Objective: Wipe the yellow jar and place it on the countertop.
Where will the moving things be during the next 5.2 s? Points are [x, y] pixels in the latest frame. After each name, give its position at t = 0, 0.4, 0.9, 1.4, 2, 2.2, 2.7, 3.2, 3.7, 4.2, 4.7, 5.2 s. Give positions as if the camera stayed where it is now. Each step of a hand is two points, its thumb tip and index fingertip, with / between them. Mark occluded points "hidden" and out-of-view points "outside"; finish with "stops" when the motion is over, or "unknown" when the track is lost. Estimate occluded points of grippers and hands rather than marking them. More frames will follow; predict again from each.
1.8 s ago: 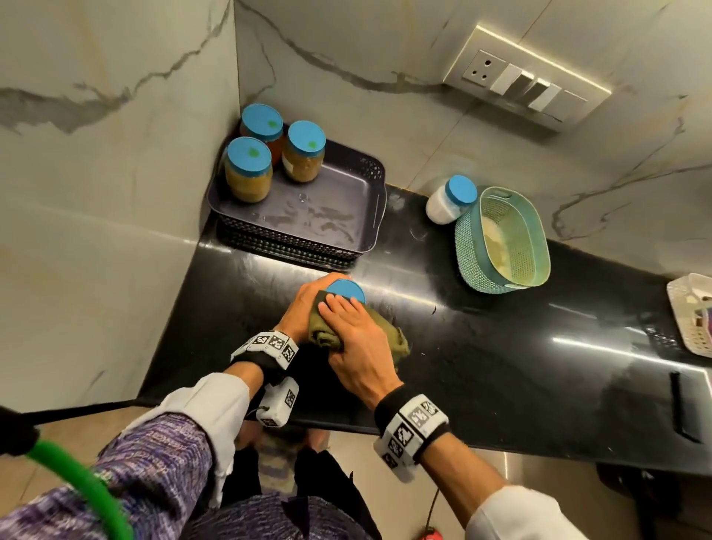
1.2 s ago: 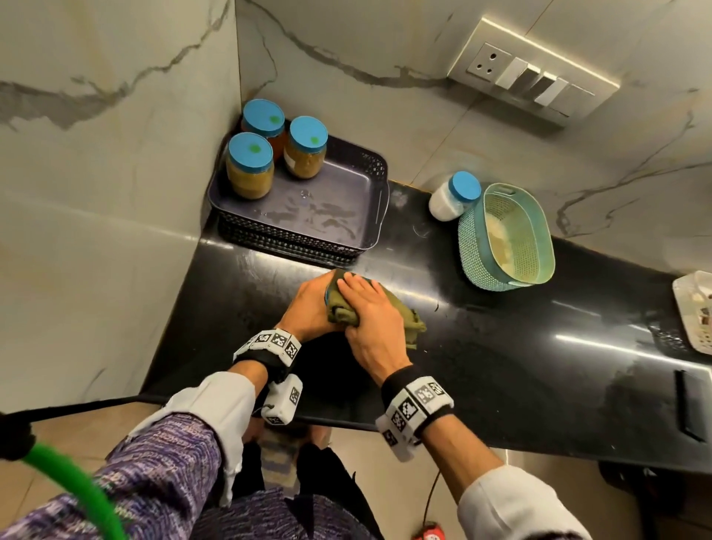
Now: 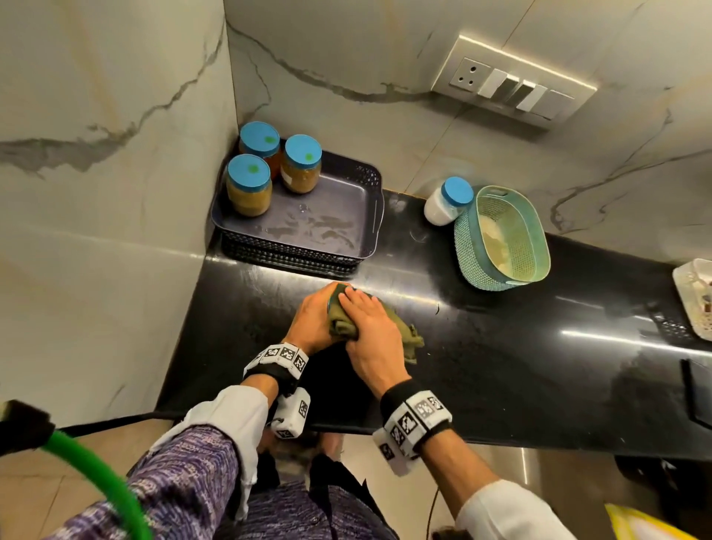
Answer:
blue-lidded jar of orange-yellow powder: hidden hidden hidden [345, 283] [354, 255] [361, 246] [338, 234] [333, 233] [382, 240] [385, 221] [368, 219] [386, 212]
olive green cloth: [372, 322] [368, 320] [365, 313] [390, 298] [398, 265] [420, 228] [383, 249] [382, 246] [469, 260] [452, 212] [425, 229] [446, 213]
left hand: [353, 318]/[354, 294] [351, 314]/[352, 293] [350, 314]/[354, 292] [360, 287]/[356, 245] [369, 238]/[377, 199] [371, 233]/[379, 181] [353, 214]/[372, 172] [347, 185]/[360, 175] [418, 191]/[418, 162] [448, 168]/[420, 146] [442, 162]/[424, 140] [442, 125]/[408, 141]
right hand: [355, 343]/[342, 296] [351, 343]/[338, 296] [350, 333]/[339, 285] [380, 319]/[378, 265] [385, 280]/[381, 219] [410, 221]/[386, 208] [377, 272]/[365, 192] [354, 279]/[378, 173] [354, 295]/[431, 195] [348, 248]/[401, 158] [362, 238]/[454, 117] [371, 239]/[424, 146]

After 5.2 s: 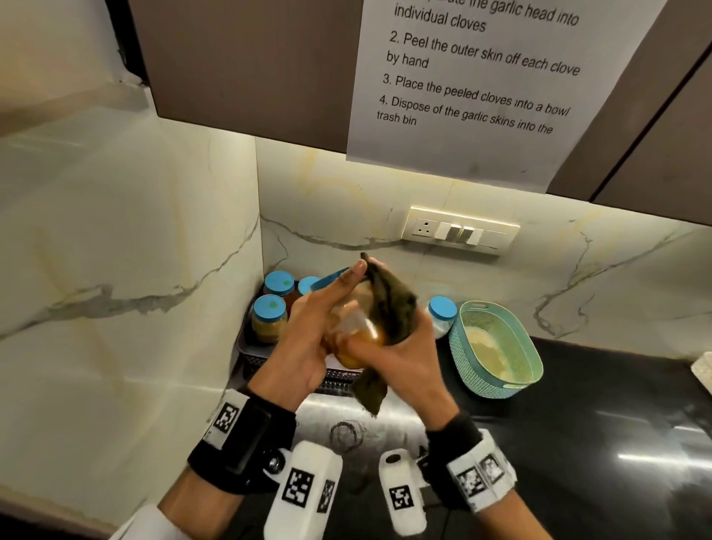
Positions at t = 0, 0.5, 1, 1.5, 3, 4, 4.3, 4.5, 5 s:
blue-lidded jar of orange-yellow powder: [349, 318] [354, 306] [379, 309] [384, 313] [367, 310] [386, 316] [385, 313] [378, 311] [392, 317]
olive green cloth: [389, 316] [383, 309] [412, 301] [418, 312] [399, 309] [429, 308] [427, 305] [414, 317] [435, 340]
left hand: [363, 267]/[363, 275] [370, 267]/[377, 272] [397, 270]/[386, 267] [412, 271]/[393, 270] [395, 247]/[387, 261] [408, 280]/[396, 268] [407, 277]/[397, 268] [406, 271]/[401, 269] [404, 281]/[394, 270]
right hand: [341, 337]/[371, 278] [350, 322]/[379, 268] [366, 320]/[388, 268] [371, 334]/[397, 278] [360, 324]/[403, 264] [370, 323]/[397, 275] [369, 322]/[393, 275] [372, 324]/[405, 268] [397, 323]/[405, 281]

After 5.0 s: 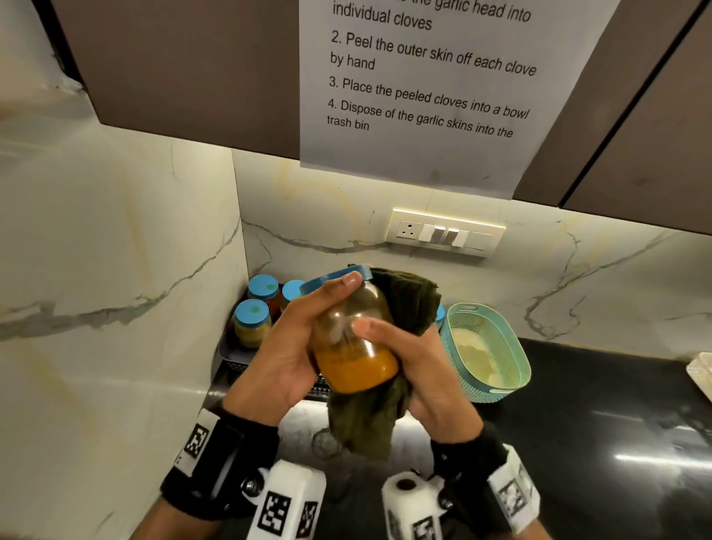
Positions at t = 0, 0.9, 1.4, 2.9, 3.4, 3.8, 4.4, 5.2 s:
blue-lidded jar of orange-yellow powder: [349, 331] [345, 317] [352, 317] [342, 315] [338, 320] [335, 318] [365, 316] [335, 312]
olive green cloth: [392, 356] [388, 314] [402, 322] [380, 318] [380, 317] [373, 321] [408, 325] [366, 320]
left hand: [359, 295]/[359, 280] [362, 270]/[359, 268] [340, 281]/[358, 275] [347, 261]/[362, 271] [361, 270]/[365, 272] [355, 270]/[361, 269] [360, 271]/[371, 276] [350, 269]/[368, 269]
right hand: [352, 338]/[363, 293] [332, 328]/[368, 268] [351, 323]/[369, 276] [330, 335]/[366, 269] [331, 327]/[367, 269] [334, 329]/[371, 270] [362, 327]/[383, 280] [334, 323]/[366, 267]

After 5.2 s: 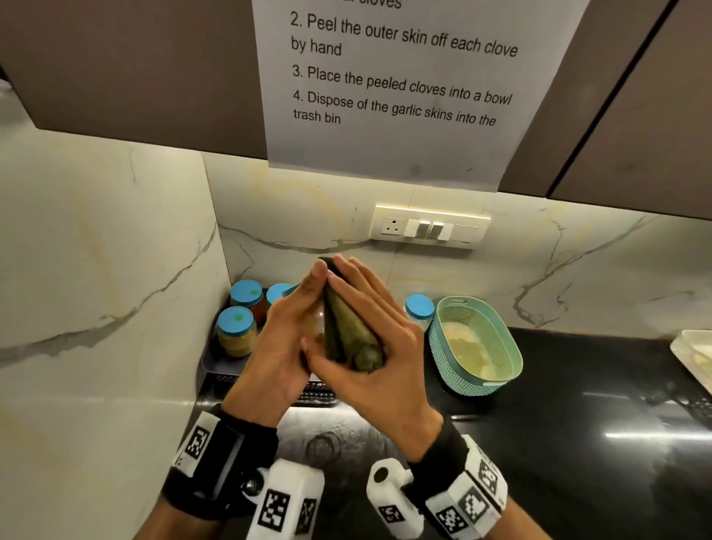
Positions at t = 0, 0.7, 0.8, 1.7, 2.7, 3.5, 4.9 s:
blue-lidded jar of orange-yellow powder: [317, 323] [360, 328] [358, 330] [368, 319] [367, 311] stops
olive green cloth: [352, 328] [408, 326] [401, 329] [370, 391] [395, 331] [404, 314] [356, 393]
left hand: [329, 277]/[351, 274] [367, 282]/[368, 276] [371, 280]/[367, 277] [367, 285]/[342, 247] [355, 284]/[340, 265] [362, 290]/[340, 258] [368, 301]/[331, 261]
right hand: [317, 334]/[348, 271] [348, 338]/[377, 281] [347, 337]/[381, 279] [387, 280]/[355, 281] [381, 281]/[367, 266] [380, 319]/[371, 276] [378, 298]/[343, 296]

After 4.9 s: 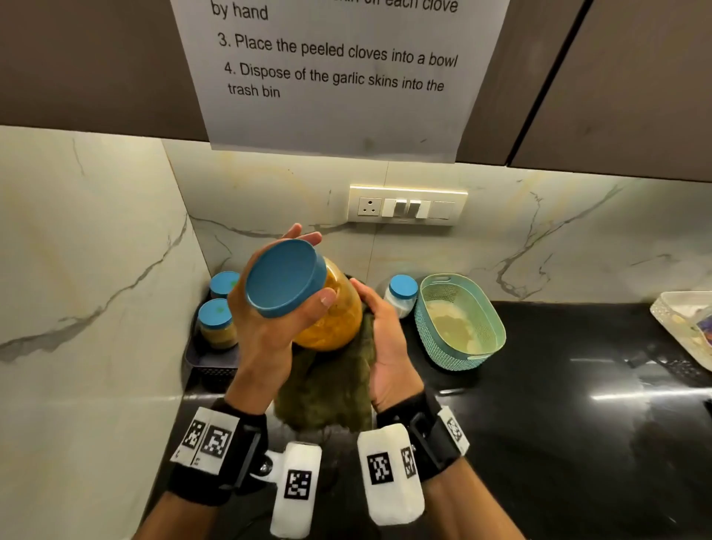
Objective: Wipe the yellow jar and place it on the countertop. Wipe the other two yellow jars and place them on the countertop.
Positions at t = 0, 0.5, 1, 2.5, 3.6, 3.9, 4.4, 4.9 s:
blue-lidded jar of orange-yellow powder: [309, 295] [317, 304] [339, 305] [411, 319] stops
blue-lidded jar of tan-yellow powder: [217, 323] [217, 323] [217, 323] [217, 323] [232, 325] [278, 344] [294, 425] [305, 420]
olive green cloth: [330, 376] [367, 338] [361, 404] [453, 330] [314, 345] [334, 351] [335, 406] [319, 451]
left hand: [327, 282]/[294, 244] [351, 306]/[319, 259] [372, 309]/[334, 262] [430, 330]/[402, 303] [247, 331]/[219, 315] [294, 360]/[269, 326] [314, 445]/[305, 399] [306, 427]/[306, 399]
right hand: [348, 280]/[313, 280] [389, 291]/[356, 285] [373, 332]/[346, 337] [449, 312]/[459, 310] [311, 331]/[306, 328] [331, 338]/[328, 332] [317, 437]/[295, 403] [316, 478]/[297, 435]

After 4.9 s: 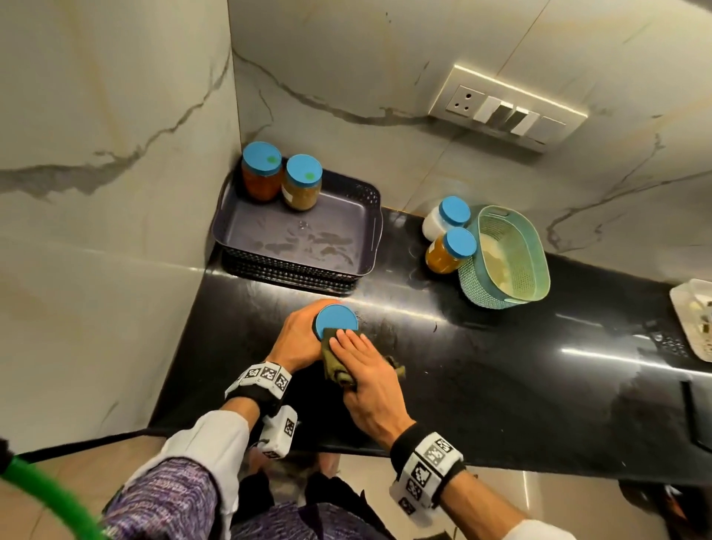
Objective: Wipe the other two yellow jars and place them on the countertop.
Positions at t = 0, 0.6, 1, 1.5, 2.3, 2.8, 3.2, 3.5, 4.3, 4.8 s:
blue-lidded jar of tan-yellow powder: [335, 326] [333, 323] [332, 325] [335, 316] [339, 315] [380, 284] [394, 266] [393, 255] [408, 247] [424, 232]
olive green cloth: [352, 360] [342, 354] [342, 359] [338, 338] [383, 336] [433, 283] [449, 273] [460, 268] [469, 249] [472, 242]
left hand: [339, 334]/[341, 307] [334, 330]/[338, 310] [335, 330]/[338, 311] [337, 337]/[340, 312] [361, 339]/[347, 300] [402, 283]/[413, 245] [425, 266]/[416, 220] [428, 240]/[417, 205] [444, 228]/[428, 196] [449, 170]/[441, 181]
right hand: [346, 383]/[331, 341] [333, 381]/[319, 334] [333, 388]/[318, 339] [335, 366]/[319, 319] [391, 335]/[396, 328] [424, 286]/[411, 250] [441, 260]/[416, 235] [446, 283]/[432, 237] [455, 253]/[435, 216] [408, 267]/[470, 181]

